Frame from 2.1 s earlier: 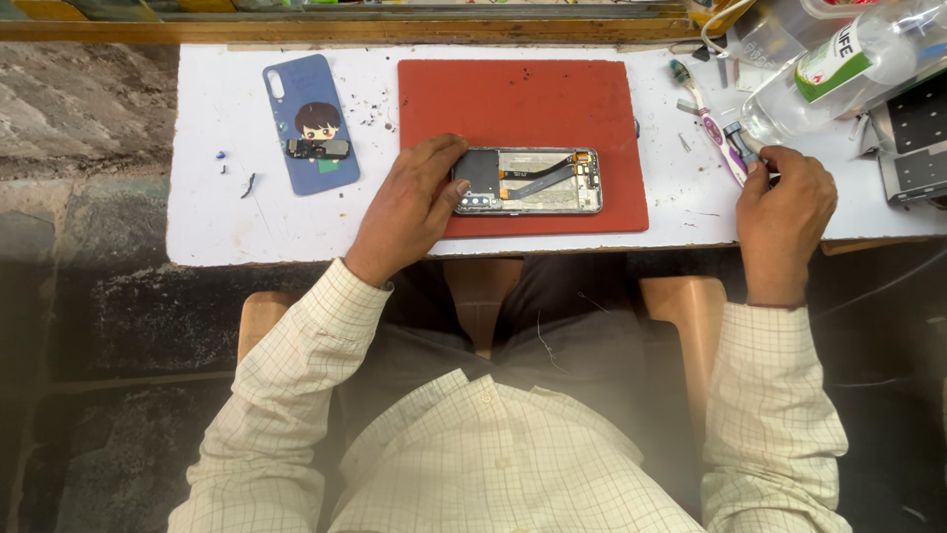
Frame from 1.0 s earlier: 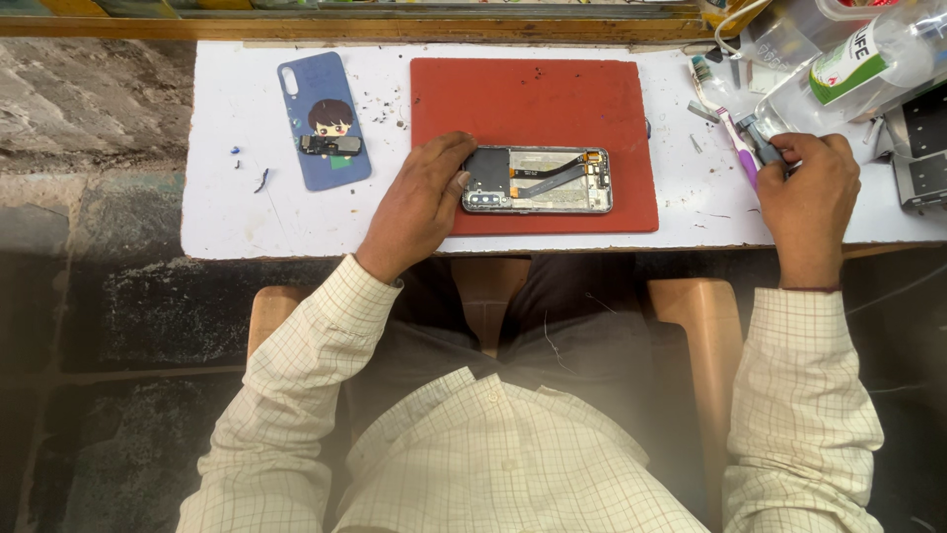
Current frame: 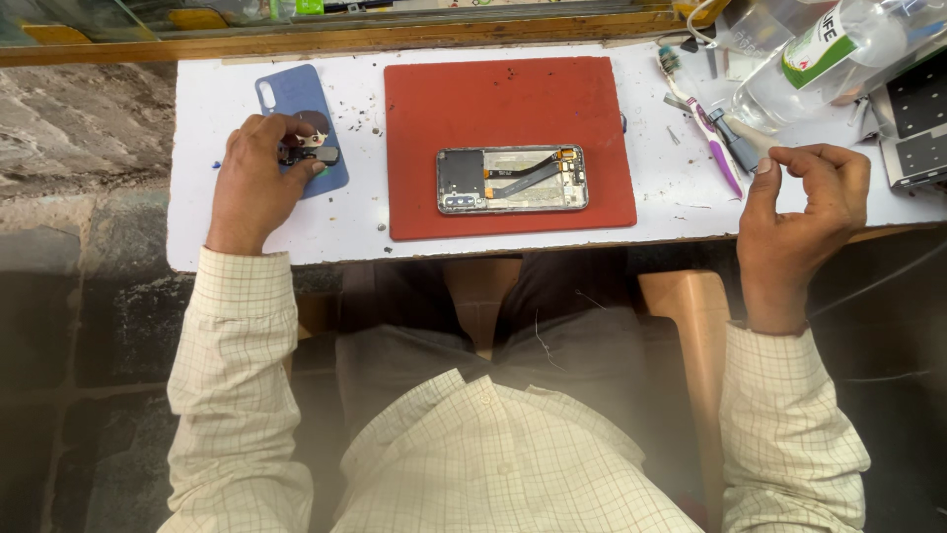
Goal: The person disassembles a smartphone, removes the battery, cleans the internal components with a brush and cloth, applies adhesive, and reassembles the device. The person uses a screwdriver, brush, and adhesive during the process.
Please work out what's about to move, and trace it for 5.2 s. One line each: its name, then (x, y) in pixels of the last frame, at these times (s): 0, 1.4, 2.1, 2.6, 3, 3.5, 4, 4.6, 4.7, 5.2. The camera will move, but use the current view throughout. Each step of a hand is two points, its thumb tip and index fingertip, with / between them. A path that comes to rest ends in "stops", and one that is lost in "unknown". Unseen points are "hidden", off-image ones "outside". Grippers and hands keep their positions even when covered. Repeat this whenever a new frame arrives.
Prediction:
opened smartphone with exposed flex cables: (511, 179) (523, 179) (534, 114) (511, 125) stops
small black speaker module: (311, 152) (605, 134) (622, 70) (547, 48) (539, 51) (537, 56) (536, 57) stops
left hand: (322, 169)/(306, 141) (571, 205)/(566, 92) (592, 118)/(529, 33) (509, 44)/(528, 35) (507, 40)/(530, 31) (508, 42)/(527, 32) (505, 42)/(529, 35) (507, 46)/(529, 35) (508, 45)/(527, 35) (501, 39)/(518, 35)
right hand: (771, 177)/(772, 160) (605, 165)/(617, 157) (619, 106)/(638, 89) (561, 82)/(572, 66) (552, 83)/(560, 69) (547, 85)/(552, 75) (538, 91)/(544, 84) (542, 93)/(546, 83) (542, 91)/(546, 83) (574, 76)/(586, 57)

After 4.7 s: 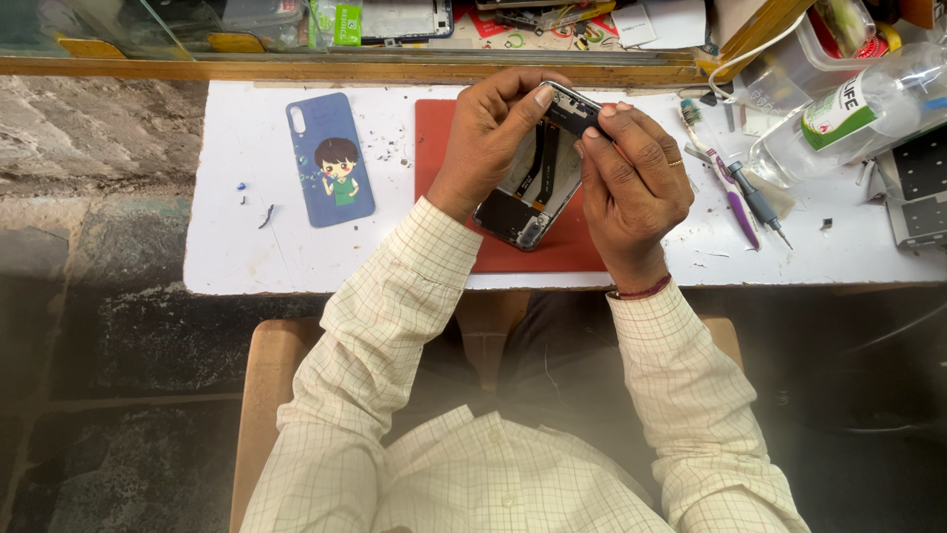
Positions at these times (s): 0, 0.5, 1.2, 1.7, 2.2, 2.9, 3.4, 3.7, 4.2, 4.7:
opened smartphone with exposed flex cables: (537, 169) (540, 167) (546, 170) (550, 170) (568, 161) (527, 213) (526, 224) stops
small black speaker module: (574, 110) (576, 114) (580, 115) (586, 119) (628, 132) (590, 217) (586, 230) stops
grey precision screwdriver: (758, 201) (758, 201) (758, 201) (758, 201) (758, 201) (758, 201) (754, 197) (778, 193) (829, 177) (729, 163)
left hand: (546, 94)/(564, 85) (541, 88)/(556, 85) (546, 94)/(556, 93) (551, 98)/(565, 95) (570, 147)/(557, 81) (491, 253)/(487, 172) (491, 265)/(488, 178) (488, 269)/(486, 180) (489, 269)/(485, 183) (486, 261)/(479, 186)
right hand: (577, 140)/(584, 134) (610, 129)/(621, 111) (608, 126)/(613, 114) (601, 124)/(601, 115) (642, 150)/(637, 150) (618, 216)/(623, 202) (770, 219)/(775, 206) (786, 220)/(791, 199) (808, 195)/(830, 178) (706, 157)/(731, 151)

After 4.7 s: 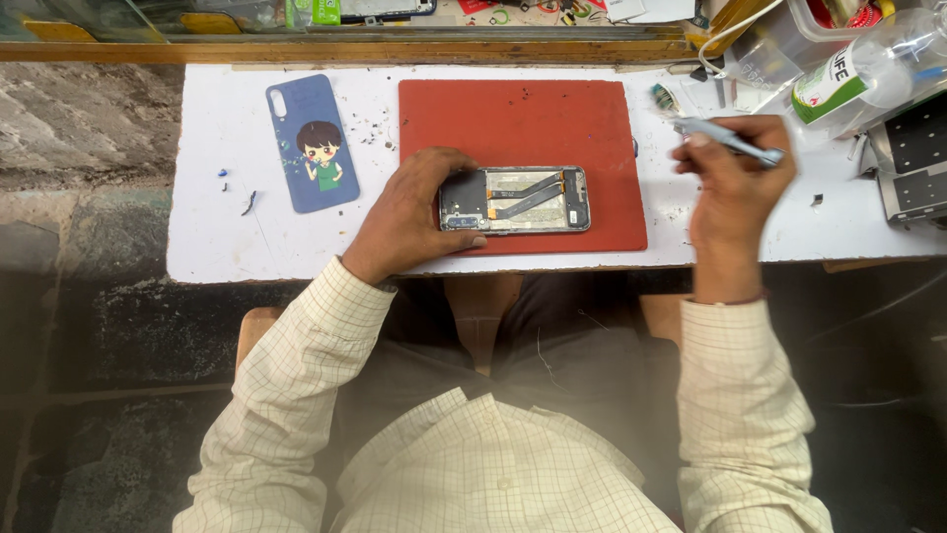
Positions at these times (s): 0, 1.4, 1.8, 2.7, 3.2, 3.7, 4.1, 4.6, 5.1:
grey precision screwdriver: (722, 138) (582, 165) (577, 169) (579, 160) (582, 155) (607, 150) (673, 189) (637, 212) (628, 211)
left hand: (478, 244)/(469, 168) (500, 157)/(497, 145) (502, 160)/(500, 152) (507, 176)/(500, 176) (512, 178)/(503, 176) (506, 179)/(488, 141) (461, 238)/(445, 165) stops
right hand: (699, 132)/(724, 126) (572, 174)/(586, 150) (568, 180)/(581, 153) (577, 171)/(611, 131) (583, 161)/(634, 111) (610, 150)/(670, 113) (657, 197)/(725, 161) (618, 222)/(663, 183) (612, 221)/(651, 181)

